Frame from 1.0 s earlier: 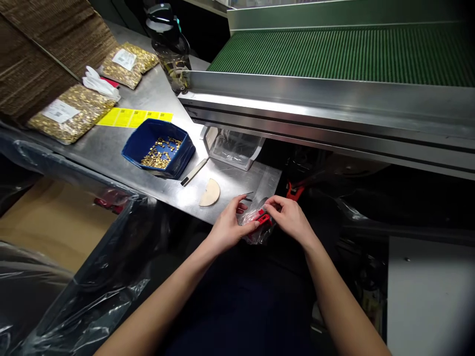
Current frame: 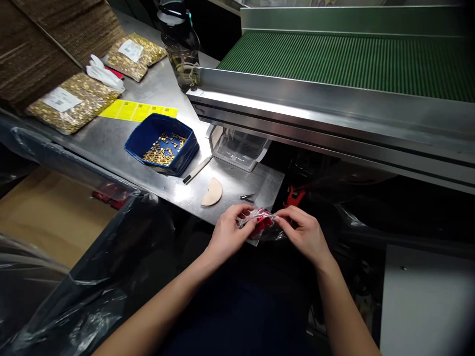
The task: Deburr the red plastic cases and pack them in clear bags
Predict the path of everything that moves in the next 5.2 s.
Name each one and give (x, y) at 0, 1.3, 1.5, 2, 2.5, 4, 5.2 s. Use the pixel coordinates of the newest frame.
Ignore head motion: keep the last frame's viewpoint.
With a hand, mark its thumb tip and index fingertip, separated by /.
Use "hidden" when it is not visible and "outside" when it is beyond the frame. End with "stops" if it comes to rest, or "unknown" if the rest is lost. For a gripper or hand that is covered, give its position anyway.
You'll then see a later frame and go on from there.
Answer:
red case in clear bag: (259, 224) (262, 230) (259, 227) (257, 227) (258, 219) (246, 242) (255, 259)
left hand: (256, 219)/(256, 213) (249, 230)/(260, 223) (251, 240)/(262, 229) (257, 231)/(261, 215) (261, 257)/(258, 258) (244, 239)/(243, 223) (258, 252)/(262, 242)
right hand: (277, 218)/(274, 219) (277, 230)/(272, 229) (267, 241)/(261, 234) (263, 237)/(256, 226) (276, 218)/(274, 219) (264, 244)/(258, 239) (265, 239)/(261, 241)

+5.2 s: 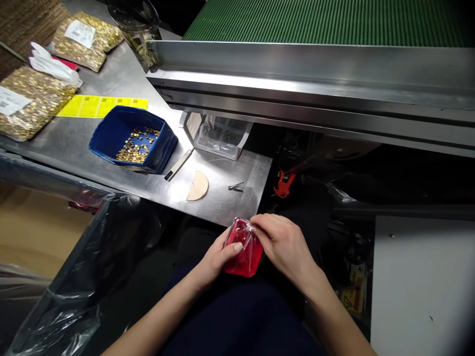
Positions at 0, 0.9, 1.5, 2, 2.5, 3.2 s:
red case in clear bag: (243, 249) (248, 282) (237, 248) (230, 246) (226, 238) (169, 276)
left hand: (244, 242)/(250, 231) (247, 241)/(255, 237) (253, 267)/(234, 221) (228, 226)/(241, 239) unknown
right hand: (252, 227)/(248, 231) (251, 261)/(258, 269) (251, 241)/(251, 250) (239, 256)/(241, 260) (244, 256)/(239, 249) (214, 260)/(208, 237)

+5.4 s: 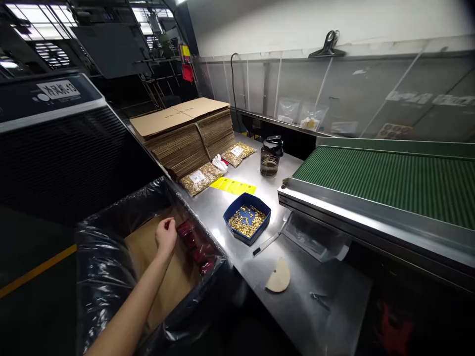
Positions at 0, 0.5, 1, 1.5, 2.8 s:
few small brass inserts: hidden hidden hidden (312, 274) outside
left hand: (181, 217)/(178, 217) (257, 211)/(254, 208) (255, 209)/(251, 208) (319, 278)/(308, 263) outside/(385, 337)

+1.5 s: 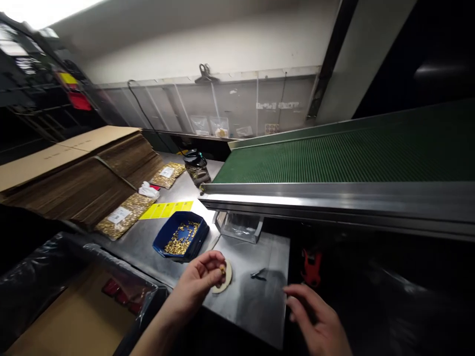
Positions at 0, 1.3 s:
few small brass inserts: (223, 270) (265, 327)
left hand: (224, 270)/(223, 261) (264, 324)/(259, 291)
right hand: (292, 302)/(284, 295) (287, 332)/(285, 331)

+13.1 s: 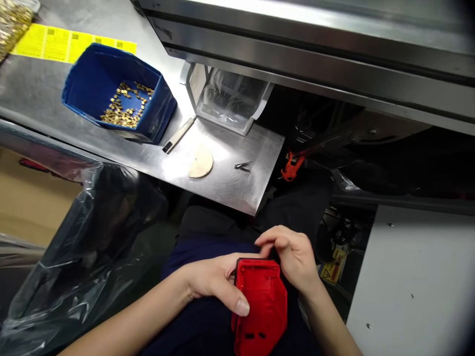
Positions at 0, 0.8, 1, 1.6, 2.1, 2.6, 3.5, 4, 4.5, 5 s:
red plastic case with black rim: (260, 306) (222, 275) (222, 269) (226, 267) (230, 268) (237, 263) (243, 297) (242, 301) (238, 292) (210, 235)
small metal clippers: (243, 166) (244, 169) (245, 191) (230, 241) (232, 243) (251, 239) (240, 261) (239, 261) (260, 198) (234, 172)
left hand: (242, 329)/(276, 288) (197, 279)/(232, 230) (201, 279)/(231, 227) (231, 285)/(240, 224) (237, 290)/(243, 227) (242, 297)/(240, 222) (237, 313)/(256, 293) (232, 301)/(255, 296) (223, 284)/(262, 261) (192, 212)/(227, 220)
right hand: (279, 240)/(257, 245) (241, 176)/(242, 172) (241, 195)/(245, 194) (232, 249)/(228, 242) (237, 251)/(229, 243) (250, 249)/(248, 242) (252, 268)/(243, 260) (255, 269)/(244, 257) (259, 204)/(260, 198) (232, 217)/(234, 192)

